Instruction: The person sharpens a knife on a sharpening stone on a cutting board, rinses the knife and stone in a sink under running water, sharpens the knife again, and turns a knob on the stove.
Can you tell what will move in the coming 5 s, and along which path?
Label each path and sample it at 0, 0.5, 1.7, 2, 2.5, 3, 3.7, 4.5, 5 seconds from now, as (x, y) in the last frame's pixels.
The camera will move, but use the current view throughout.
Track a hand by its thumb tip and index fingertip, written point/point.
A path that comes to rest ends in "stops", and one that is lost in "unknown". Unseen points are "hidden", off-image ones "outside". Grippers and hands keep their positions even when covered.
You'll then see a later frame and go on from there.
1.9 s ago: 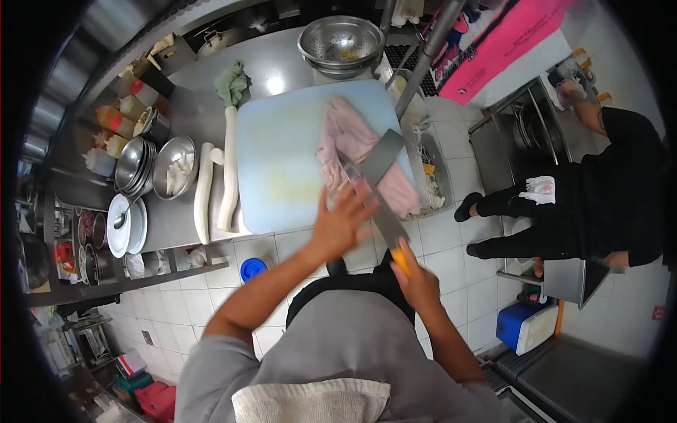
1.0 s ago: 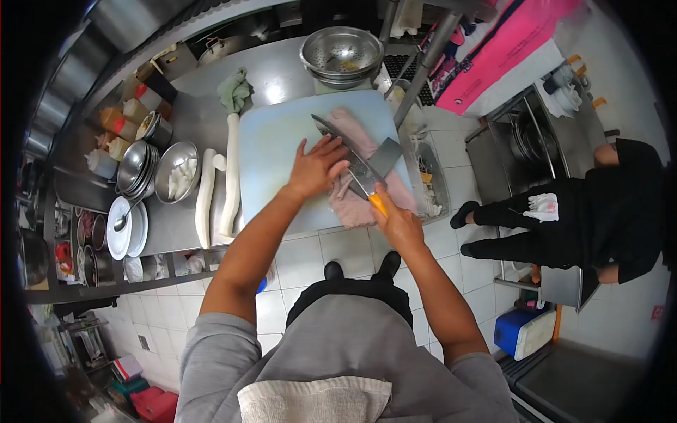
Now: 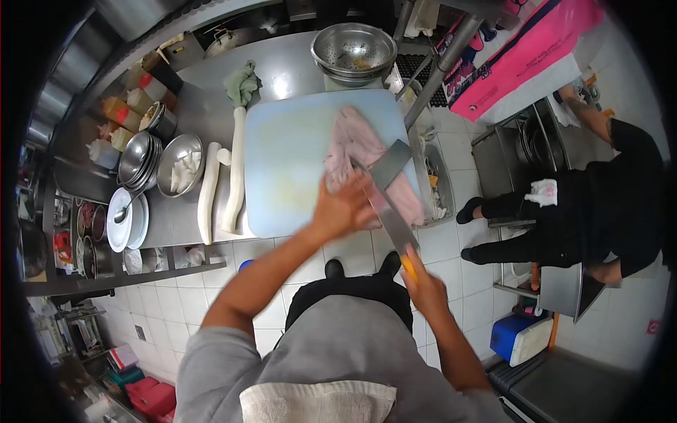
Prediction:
chef's knife with yellow handle: (392, 223) (391, 215) (398, 232) (370, 183) (378, 185) (383, 191) (411, 252) (372, 180) (368, 182)
left hand: (369, 209)/(370, 191) (368, 201)/(370, 181) (377, 223)/(374, 199) (353, 172)/(347, 149) (357, 165)/(352, 148) (361, 169)/(358, 154) (391, 236)/(387, 215) (352, 158)/(344, 140) (351, 166)/(344, 149)
right hand: (401, 272)/(412, 243) (401, 262)/(410, 235) (408, 279)/(417, 252) (388, 227)/(394, 200) (392, 226)/(398, 197) (396, 233)/(405, 205) (417, 291)/(429, 263) (387, 221)/(394, 195) (386, 224)/(393, 194)

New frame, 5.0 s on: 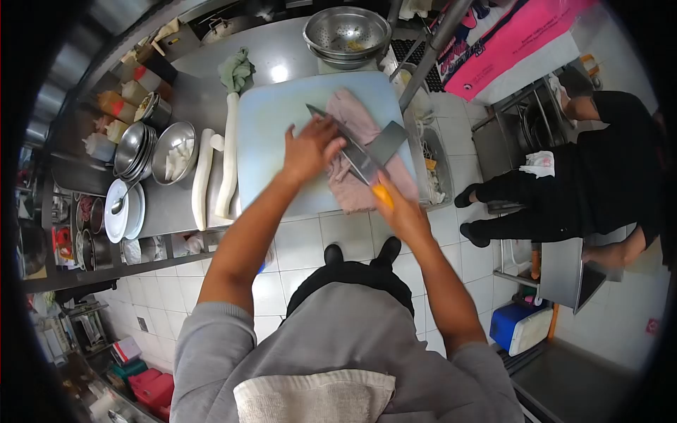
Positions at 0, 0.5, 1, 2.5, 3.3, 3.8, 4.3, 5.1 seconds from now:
chef's knife with yellow handle: (361, 163) (368, 171) (375, 173) (377, 174) (394, 203) (399, 213) (387, 190) (401, 222)
left hand: (343, 147)/(336, 130) (345, 150)/(340, 130) (354, 153)/(348, 135) (359, 154)/(351, 134) (372, 187)/(366, 166) (384, 203)/(376, 178) (370, 174)/(365, 153) (384, 219)/(380, 191)
right hand: (379, 206)/(386, 175) (380, 209)/(389, 178) (386, 215)/(396, 187) (390, 213)/(399, 184) (402, 248)/(414, 218) (408, 261)/(421, 231) (399, 236)/(409, 206) (410, 262)/(421, 232)

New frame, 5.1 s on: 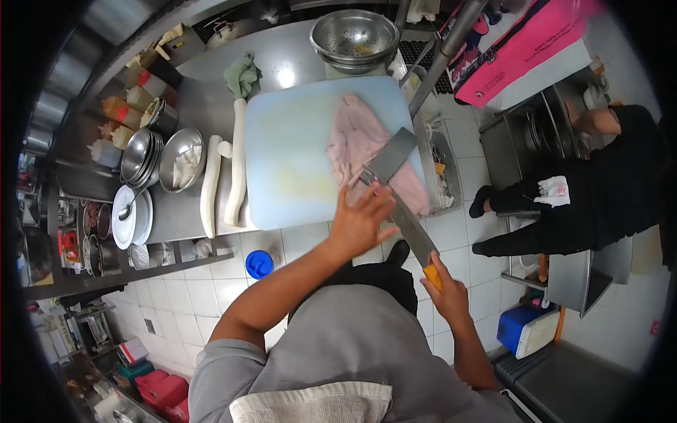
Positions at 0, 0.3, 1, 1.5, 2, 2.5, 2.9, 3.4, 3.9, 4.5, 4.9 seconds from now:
chef's knife with yellow handle: (411, 231) (381, 177) (407, 237) (402, 235) (406, 243) (412, 246) (396, 209) (398, 208) (394, 206) (413, 247) (403, 209)
left hand: (395, 228)/(391, 200) (360, 159)/(355, 140) (386, 231)/(386, 202) (383, 226)/(381, 205) (390, 232)/(386, 207) (393, 234)/(391, 211) (381, 198)/(375, 176) (381, 197)/(375, 174) (376, 194)/(373, 174) (401, 243)/(395, 218) (386, 199)/(382, 177)
right hand: (420, 270)/(432, 240) (394, 217)/(404, 187) (413, 282)/(430, 251) (407, 282)/(423, 251) (411, 287)/(429, 256) (419, 287)/(434, 257) (406, 257)/(420, 226) (406, 257)/(419, 228) (403, 256)/(418, 224) (416, 285)/(434, 255) (411, 257)/(426, 227)

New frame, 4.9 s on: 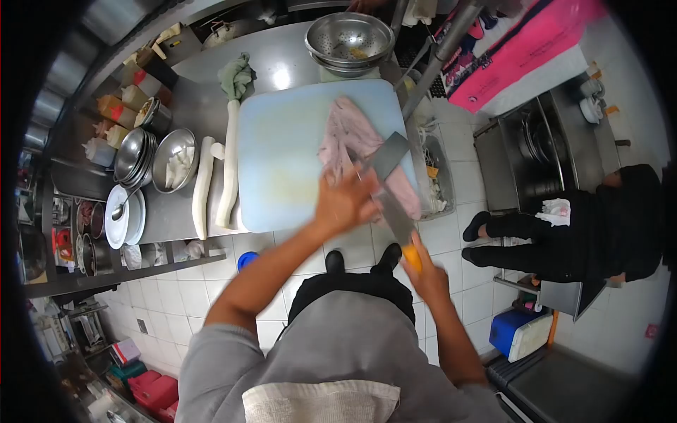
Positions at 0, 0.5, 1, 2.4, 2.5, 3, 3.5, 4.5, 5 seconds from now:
chef's knife with yellow handle: (394, 214) (374, 150) (398, 189) (412, 193) (411, 195) (419, 243) stops
left hand: (377, 203)/(373, 180) (351, 123)/(341, 99) (343, 168)/(333, 143) (409, 167)/(410, 163) (408, 170)/(405, 162) (389, 227)/(388, 199) (387, 226)/(393, 206) (393, 223)/(396, 205) (391, 219)/(400, 201)
right hand: (401, 261)/(417, 231) (387, 191)/(397, 158) (414, 236)/(407, 225) (430, 240)/(423, 234) (431, 238)/(425, 234) (436, 270)/(445, 265) (432, 278)/(442, 273) stops

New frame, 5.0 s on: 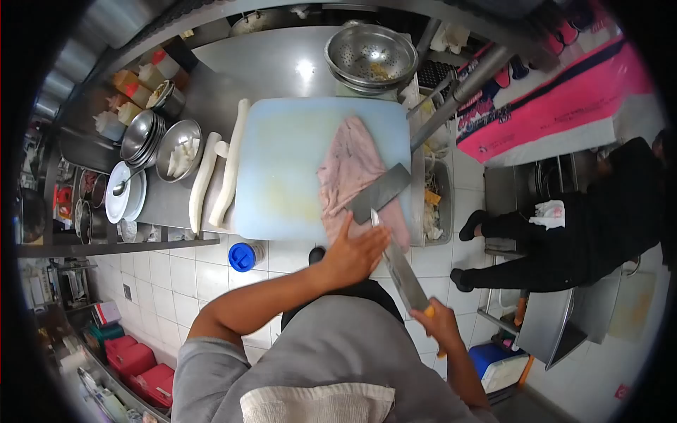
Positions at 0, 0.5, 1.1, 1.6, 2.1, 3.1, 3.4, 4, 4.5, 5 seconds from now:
chef's knife with yellow handle: (404, 278) (408, 270) (405, 244) (404, 249) (402, 260) (399, 266) (404, 184) (409, 213) (400, 183) (403, 178)
left hand: (377, 251)/(389, 235) (381, 246)/(391, 230) (373, 213)/(381, 195) (377, 220)/(383, 201) (380, 229)/(391, 212) (376, 242)/(387, 225) (377, 149)/(383, 133) (378, 180)/(386, 161) (375, 148)/(383, 129) (376, 148)/(384, 129)
right hand: (410, 311)/(423, 307) (414, 303)/(428, 301) (411, 275)/(425, 271) (408, 280)/(421, 275) (404, 295)/(419, 296) (402, 300)/(416, 297) (406, 208)/(419, 204) (411, 241)/(425, 240) (400, 208)/(414, 213) (404, 202)/(419, 207)

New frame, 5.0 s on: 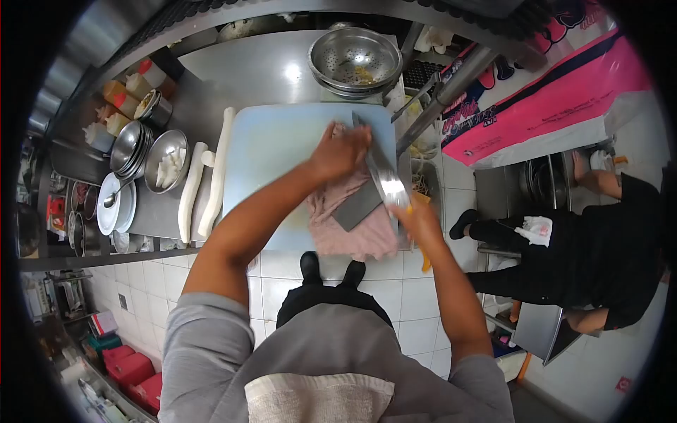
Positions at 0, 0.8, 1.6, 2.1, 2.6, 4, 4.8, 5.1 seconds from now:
chef's knife with yellow handle: (389, 183) (402, 256) (396, 184) (413, 246) (414, 248) (411, 254) (394, 258) (379, 243)
left hand: (361, 154)/(369, 134) (372, 237)/(381, 220) (364, 149)/(369, 132) (409, 169)/(425, 171) (432, 199)/(431, 181) (417, 238)/(415, 207) (362, 241)/(364, 210) (345, 216)/(356, 199)
right hand: (390, 208)/(406, 211) (408, 290)/(429, 283) (397, 205)/(410, 207) (425, 268)/(411, 279) (423, 275)/(410, 286) (422, 282)/(406, 295) (394, 286)/(403, 292) (383, 272)/(393, 268)

